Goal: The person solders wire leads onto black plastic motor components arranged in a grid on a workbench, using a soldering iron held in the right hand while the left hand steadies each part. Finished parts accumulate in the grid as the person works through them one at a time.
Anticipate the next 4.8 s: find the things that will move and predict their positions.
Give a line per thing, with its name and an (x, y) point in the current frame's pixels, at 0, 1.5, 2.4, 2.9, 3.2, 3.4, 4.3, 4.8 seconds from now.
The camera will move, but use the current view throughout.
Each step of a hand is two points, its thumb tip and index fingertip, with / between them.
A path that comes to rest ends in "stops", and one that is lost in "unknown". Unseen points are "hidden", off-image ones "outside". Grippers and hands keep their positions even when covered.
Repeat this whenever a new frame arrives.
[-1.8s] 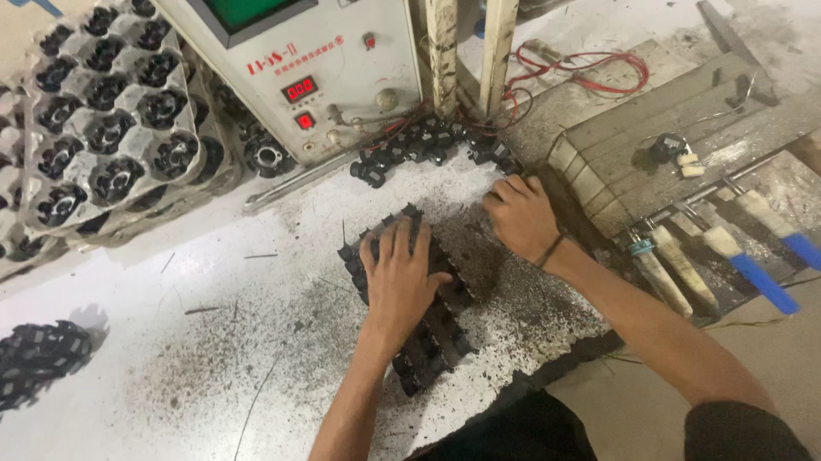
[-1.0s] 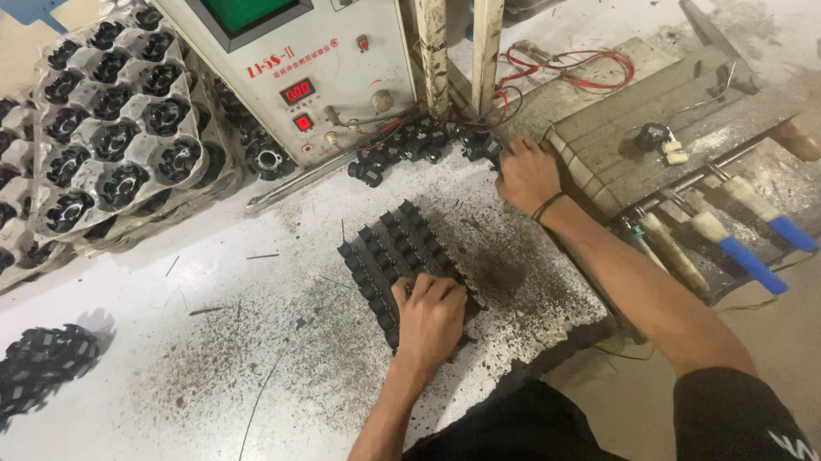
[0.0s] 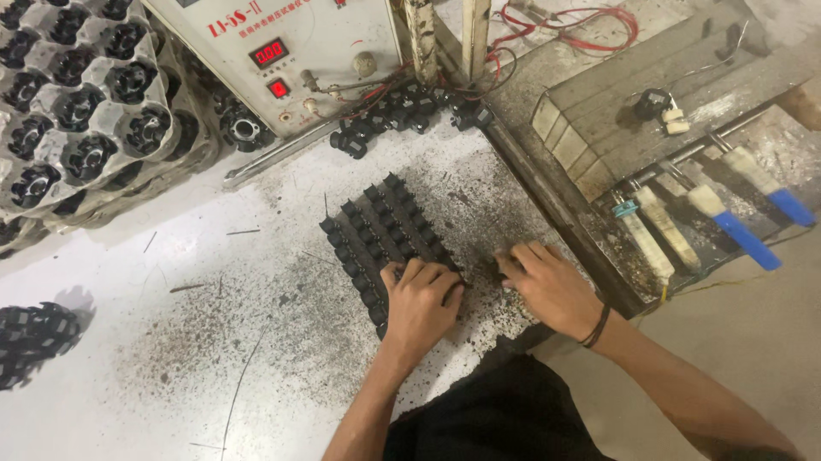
small black plastic coil bobbin: hidden hidden hidden (464, 155) (458, 202) (438, 185) hidden hidden
small black plastic coil bobbin: hidden hidden hidden (438, 138) (438, 138) (438, 138) (427, 187) hidden
small black plastic coil bobbin: hidden (481, 115) (481, 115) (481, 115) (481, 115) (481, 115) (481, 115) (483, 158)
left hand: (457, 288)/(455, 282) (398, 177)/(398, 163) (419, 179)/(426, 162) (431, 193)/(432, 164) (430, 189)/(434, 164) (429, 185)/(430, 165) (437, 203)/(432, 166) (450, 220)/(430, 160)
right hand: (511, 283)/(501, 258) (420, 179)/(428, 177) (429, 196)/(438, 193) (465, 155)/(462, 151) (448, 203)/(454, 198) (436, 184)/(442, 178) (460, 169)/(469, 160) (486, 175)/(482, 162)

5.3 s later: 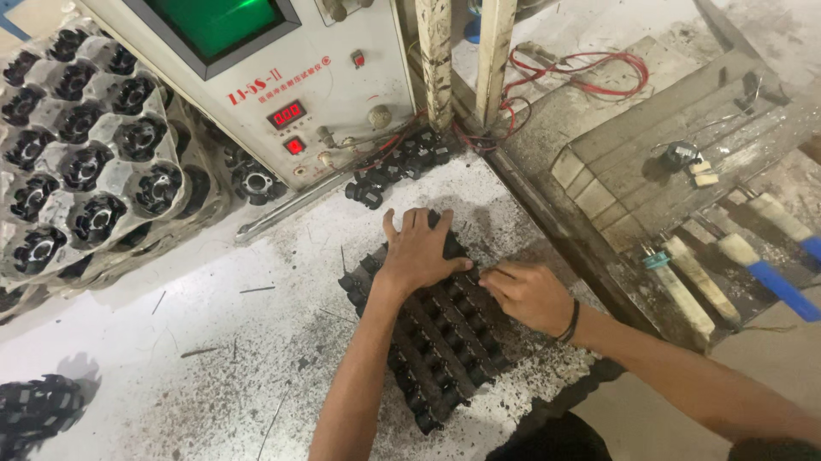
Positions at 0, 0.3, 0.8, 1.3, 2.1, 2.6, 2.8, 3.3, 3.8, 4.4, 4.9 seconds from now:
small black plastic coil bobbin: hidden (474, 145) (484, 148) (478, 168) hidden hidden hidden hidden hidden hidden hidden
small black plastic coil bobbin: hidden hidden hidden hidden hidden (469, 193) (503, 239) (516, 290) hidden hidden hidden
small black plastic coil bobbin: hidden hidden hidden hidden hidden hidden (494, 189) (494, 189) (494, 189) (540, 340) hidden
left hand: (470, 269)/(447, 210) (478, 275)/(451, 205) (481, 286)/(458, 204) (480, 285)/(454, 208) (483, 284)/(443, 209) (483, 284)/(444, 213) (480, 285)/(443, 207) (484, 298)/(481, 294) (488, 296)/(487, 290) (499, 313)/(500, 305) (494, 312)/(499, 305)
right hand: (486, 283)/(486, 276) (475, 152)/(462, 138) (477, 124)/(472, 111) (489, 169)/(477, 148) (430, 188)/(416, 161) (460, 209)/(460, 182) (499, 253)/(494, 230) (527, 313)/(520, 295) (493, 237)/(496, 223) (525, 347)/(532, 337) (487, 185)/(492, 164)

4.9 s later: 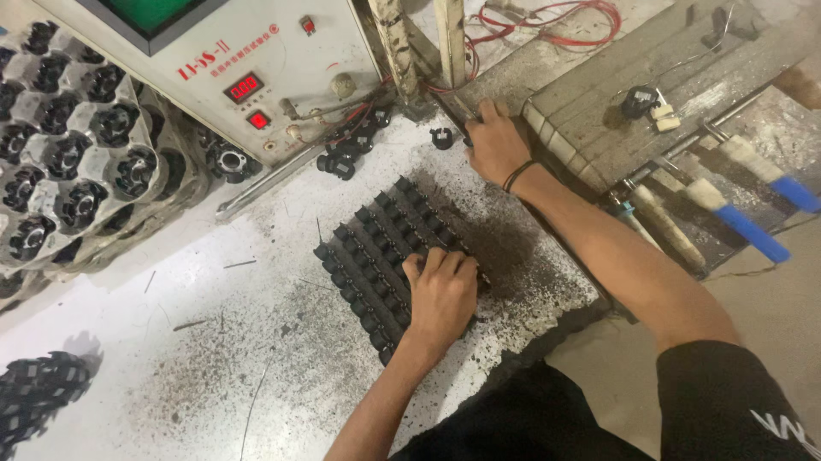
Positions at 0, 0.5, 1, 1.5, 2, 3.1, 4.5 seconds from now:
small black plastic coil bobbin: (471, 136) (512, 284) (497, 293) hidden hidden hidden hidden
left hand: (466, 272)/(470, 266) (482, 291)/(481, 284) (477, 290)/(481, 283) (448, 313)/(444, 301) (464, 153)/(465, 107) (356, 176)/(351, 150) (456, 197)/(484, 187)
right hand: (456, 148)/(460, 126) (542, 308)/(509, 290) (507, 285)/(499, 273) (452, 200)/(449, 160) (523, 250)/(525, 193) (478, 175)/(438, 172) (460, 212)/(454, 188)

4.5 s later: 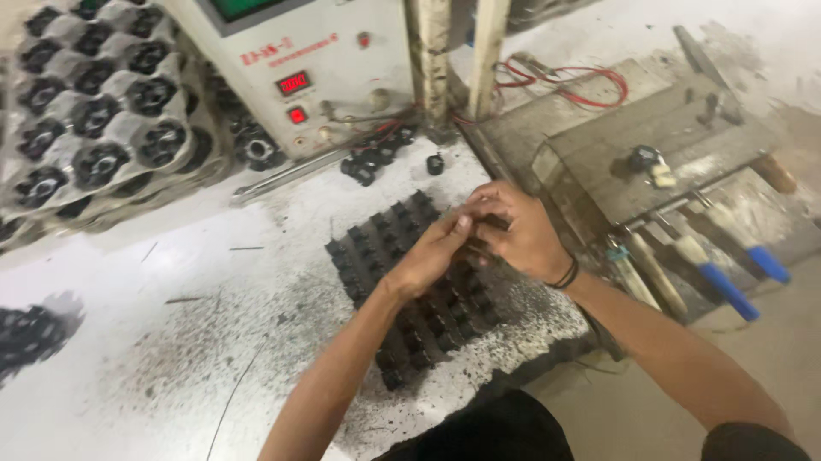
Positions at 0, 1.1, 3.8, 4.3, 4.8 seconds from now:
thin silver solder wire: hidden (264, 381) (404, 402) outside (409, 442)
left hand: (472, 214)/(496, 210) outside unknown
right hand: (472, 229)/(470, 206) (414, 252)/(412, 235) (597, 349)/(564, 333) unknown

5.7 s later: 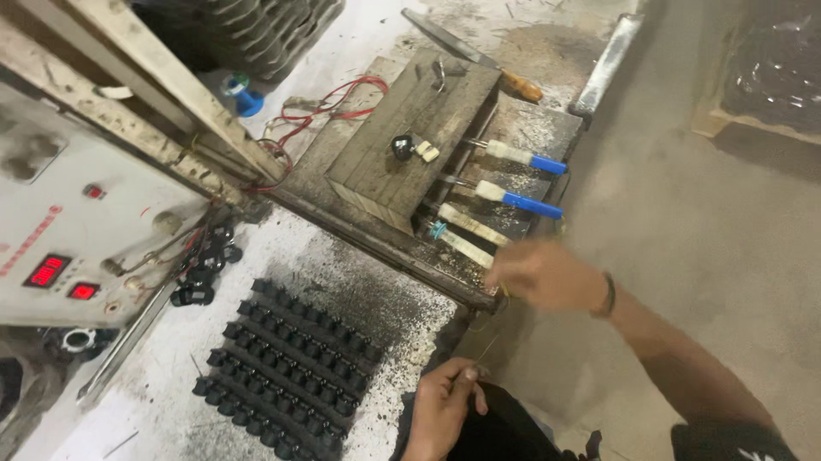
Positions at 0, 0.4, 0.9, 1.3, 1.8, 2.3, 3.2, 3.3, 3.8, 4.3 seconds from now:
blue-handled soldering iron: (513, 154) (556, 177) (396, 315) (496, 302) (479, 316) (459, 318) (477, 301) (483, 308) (449, 311) (429, 313)
thin silver solder wire: (485, 355) (483, 352) (421, 316) (367, 352) (382, 357) (383, 353) (382, 352) (387, 349) (371, 343) (373, 340)
left hand: (475, 370)/(485, 376) (467, 363)/(469, 354) (423, 323)/(430, 318) (370, 384)/(362, 360) (380, 377)/(372, 361) (381, 372)/(376, 360) (387, 362)/(371, 354) (389, 358)/(376, 348) (365, 369)/(359, 345) (368, 363)/(364, 345)
right hand: (504, 286)/(493, 286) (562, 196)/(573, 179) (458, 412)/(450, 375) (510, 300)/(487, 286) (489, 327)/(474, 307) (470, 328)/(453, 307) (485, 306)/(471, 293) (489, 313)/(474, 297) (458, 320)/(442, 302) (439, 324)/(424, 306)

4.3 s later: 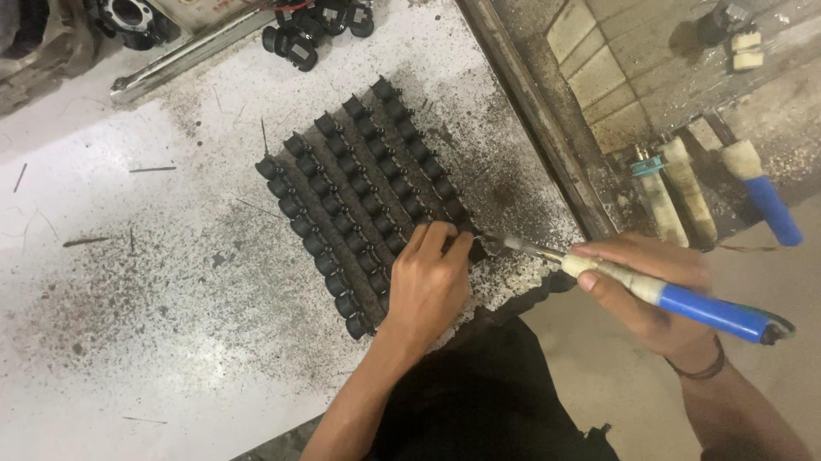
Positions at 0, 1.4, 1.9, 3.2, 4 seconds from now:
blue-handled soldering iron: (629, 282) (618, 260) (589, 274) (591, 212) (566, 201)
thin silver solder wire: (478, 236) (464, 218) (472, 208) (456, 195) (450, 173)
left hand: (457, 254)/(467, 235) (435, 238)/(451, 219) (448, 245)/(463, 212) (439, 201)/(440, 193) (432, 183)/(438, 177)
right hand: (583, 277)/(577, 246) (582, 253)/(574, 226) (539, 266)/(534, 232) (551, 218)/(544, 187) (523, 202)/(519, 173)

